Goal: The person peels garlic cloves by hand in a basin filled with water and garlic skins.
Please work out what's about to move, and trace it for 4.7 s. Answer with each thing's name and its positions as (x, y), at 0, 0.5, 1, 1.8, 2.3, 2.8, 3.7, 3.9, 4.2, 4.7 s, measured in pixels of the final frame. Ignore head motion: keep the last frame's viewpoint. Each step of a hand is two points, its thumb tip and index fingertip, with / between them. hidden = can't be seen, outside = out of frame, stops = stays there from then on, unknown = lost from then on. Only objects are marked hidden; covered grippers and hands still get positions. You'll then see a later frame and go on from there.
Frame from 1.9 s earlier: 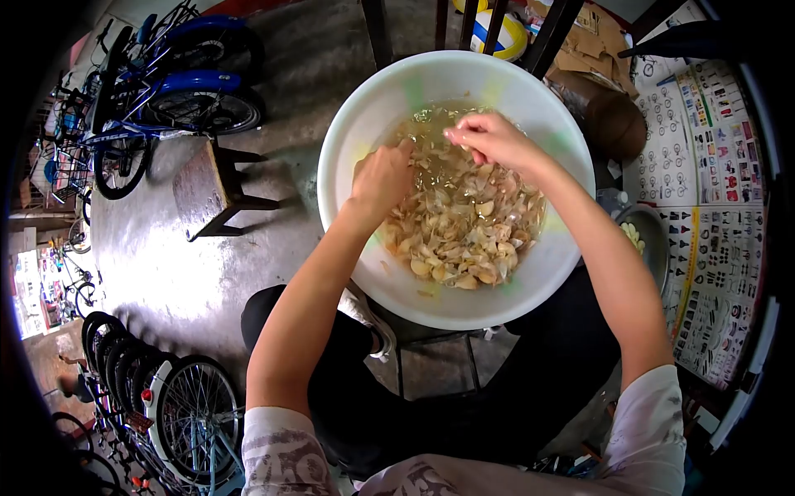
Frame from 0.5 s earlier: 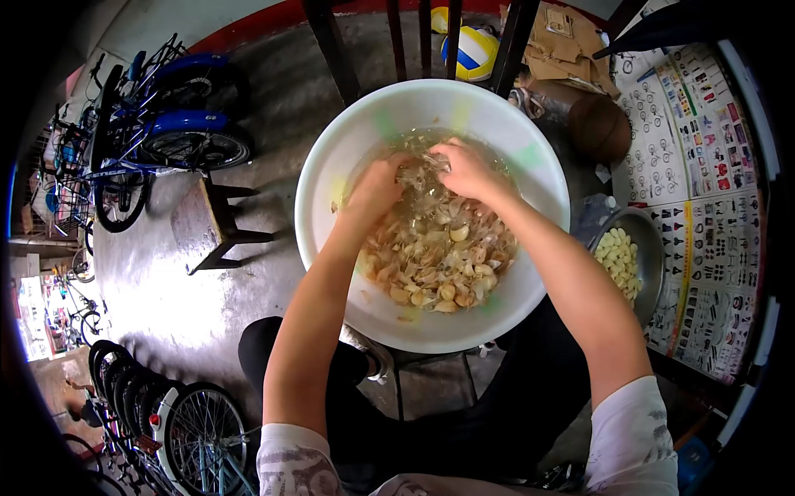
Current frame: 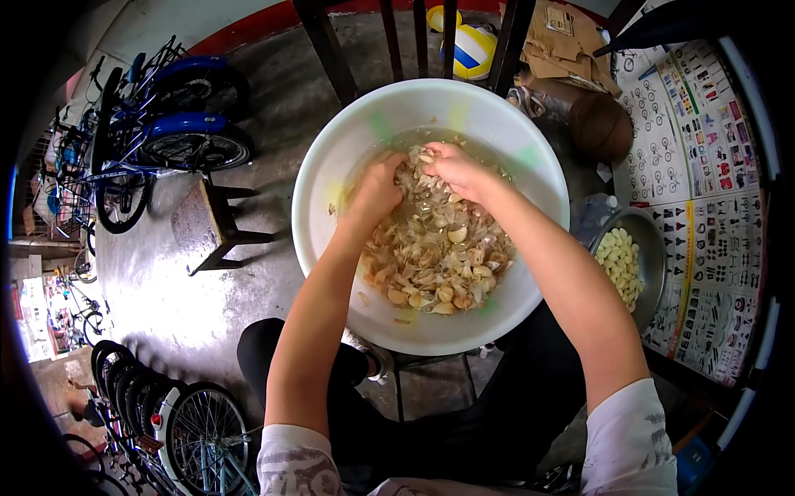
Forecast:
pale garlic clove: (426, 157) (432, 151) (440, 158) (421, 144) (405, 151) hidden hidden hidden hidden hidden
left hand: (392, 184)/(405, 155) (395, 173)/(397, 154) (385, 178)/(389, 143) (364, 154)/(366, 132) (362, 172)/(380, 151) (382, 149)/(388, 144) (376, 137)/(378, 142) (380, 139)/(383, 142) (392, 144)/(394, 136) (395, 151)/(396, 146)
right hand: (420, 167)/(417, 150) (425, 158)/(418, 148) (434, 164)/(435, 148) (418, 151)/(419, 143) (411, 147)/(402, 141) (438, 140)/(426, 131) (397, 132)/(392, 117) (400, 132)/(397, 121) (403, 137)/(404, 133) (404, 142)/(404, 140)

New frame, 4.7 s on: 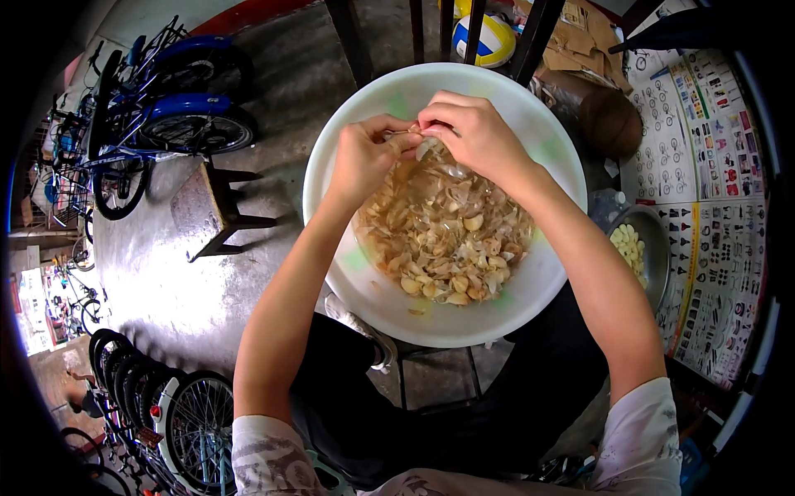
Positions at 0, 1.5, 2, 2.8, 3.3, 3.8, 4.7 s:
garlic clove: (415, 128) (400, 120) (409, 127) (412, 129) (370, 114) (408, 130) (396, 125)
left hand: (416, 135)/(417, 130) (401, 125)/(400, 111) (413, 140)/(409, 133) (410, 139)/(410, 121) (373, 111)/(372, 102) (417, 145)/(406, 131) (385, 130)/(393, 120)
right hand: (428, 127)/(428, 124) (433, 108)/(420, 88) (422, 127)/(415, 120) (425, 127)/(426, 123) (436, 143)/(433, 133) (425, 128)/(423, 121) (423, 140)/(427, 137)

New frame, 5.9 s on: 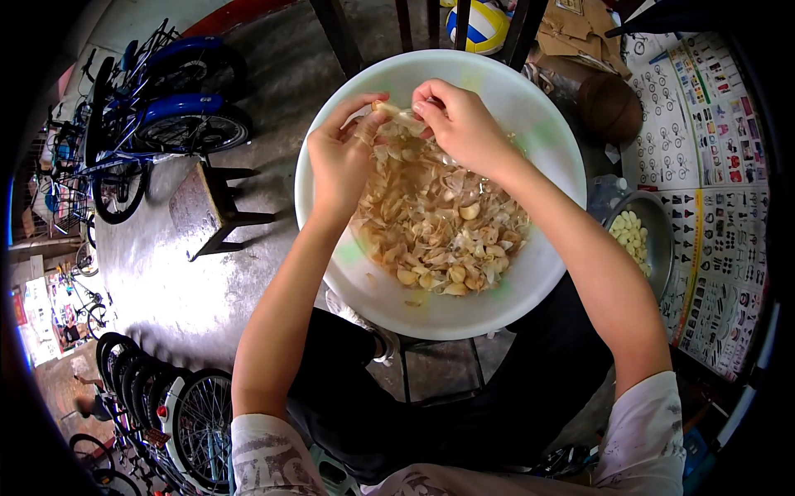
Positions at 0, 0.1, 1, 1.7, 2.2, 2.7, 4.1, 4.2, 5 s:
garlic clove: (385, 109) (386, 109) (389, 115) (390, 114) (381, 121) (385, 123) (436, 140) (436, 138) (397, 110)
left hand: (382, 113)/(385, 97) (383, 114)/(386, 99) (372, 115)/(377, 108) (370, 111)/(376, 107) (363, 111)/(371, 110) (366, 115)/(381, 116) (368, 159)/(379, 140) (370, 148)/(382, 128) (403, 115)/(399, 103)
right hand: (417, 110)/(415, 106) (424, 111)/(421, 105) (400, 119)/(408, 116) (401, 122)/(406, 113) (391, 134)/(388, 120) (396, 131)/(400, 124) (447, 134)/(450, 132) (445, 133)/(448, 131) (418, 105)/(420, 107)

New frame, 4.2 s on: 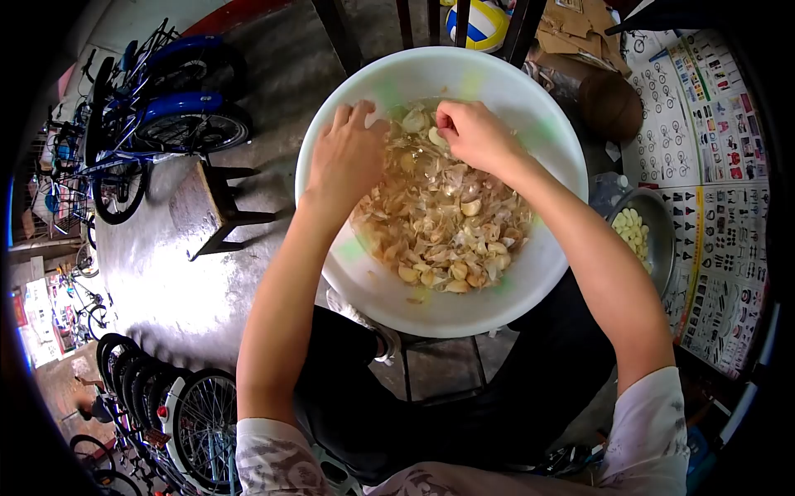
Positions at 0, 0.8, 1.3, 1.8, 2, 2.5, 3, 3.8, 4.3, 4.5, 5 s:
garlic clove: (437, 135) (398, 107) (374, 104) hidden hidden hidden hidden (390, 133) (399, 132) (393, 138) (380, 128)
left hand: (371, 145)/(383, 125) (404, 112)/(400, 99) (383, 107)/(373, 102) (374, 139)/(382, 121) (383, 151)/(396, 133) (392, 176)/(400, 163) (378, 139)/(375, 126) (394, 142)/(395, 130) (403, 141)/(401, 128) (398, 144)/(398, 132) (387, 137)/(380, 123)
right hand: (446, 130)/(449, 128) (419, 101)/(421, 103) (425, 141)/(415, 122) (411, 140)/(400, 122) (414, 168)/(416, 153) (438, 184)/(428, 166) (450, 137)/(447, 136) (435, 151)/(456, 163) (443, 160)/(450, 161) (448, 158)/(445, 151) (422, 186)/(410, 168)

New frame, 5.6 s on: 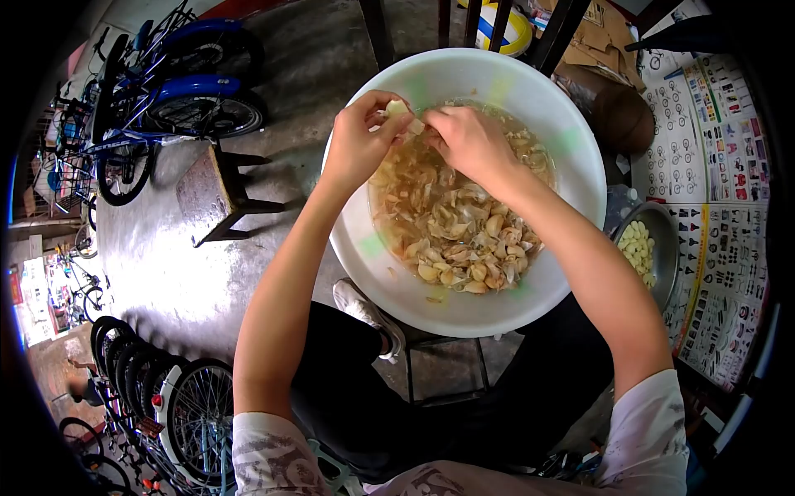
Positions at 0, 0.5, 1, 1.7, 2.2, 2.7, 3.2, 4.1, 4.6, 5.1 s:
left hand: (405, 116)/(400, 106) (407, 119)/(403, 110) (408, 128)/(402, 115) (441, 140)/(432, 131) (437, 139)/(438, 138) (429, 139)/(435, 147) (435, 134)/(436, 139) (417, 124)/(419, 135) (437, 128)/(430, 120) (430, 130)/(434, 125)
right hand: (438, 138)/(439, 128) (446, 137)/(442, 132) (426, 143)/(426, 130) (455, 135)/(446, 120) (458, 132)/(447, 125) (456, 140)/(450, 137) (446, 136)/(446, 122) (445, 141)/(440, 131) (457, 133)/(450, 116) (452, 142)/(449, 129)

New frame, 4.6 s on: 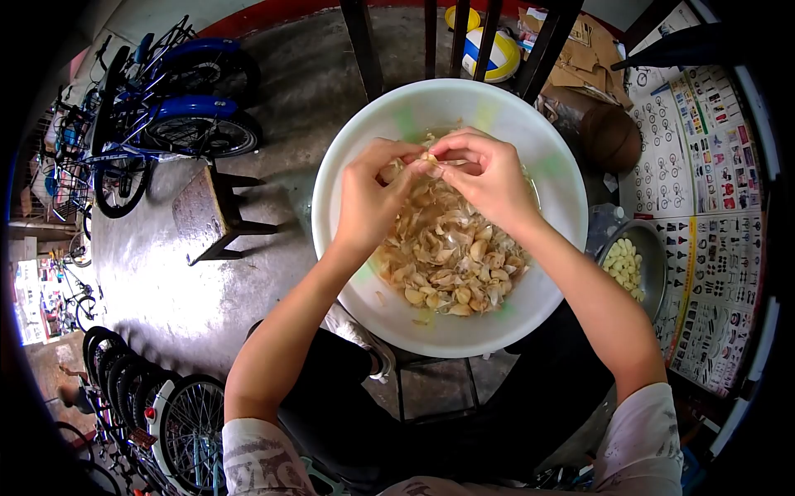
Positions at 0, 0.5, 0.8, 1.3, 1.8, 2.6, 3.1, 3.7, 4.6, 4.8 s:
small garlic clove: (429, 159) (426, 163) (429, 160) (428, 158) (425, 159) (421, 160) (441, 150) stops
left hand: (421, 160)/(415, 152) (414, 162)/(418, 157) (416, 164)/(422, 153) (415, 165)/(422, 155) (417, 165)/(420, 155) (400, 152)/(404, 157) (400, 149)/(399, 148) (425, 165)/(419, 157) (425, 161)/(423, 156) (430, 161)/(426, 157)
right hand: (440, 165)/(433, 148) (434, 174)/(432, 162) (435, 169)/(435, 155) (435, 169)/(435, 154) (434, 170)/(436, 155) (423, 170)/(426, 152) (449, 143)/(437, 141) (444, 157)/(433, 152) (445, 150)/(439, 139) (445, 150)/(438, 139)

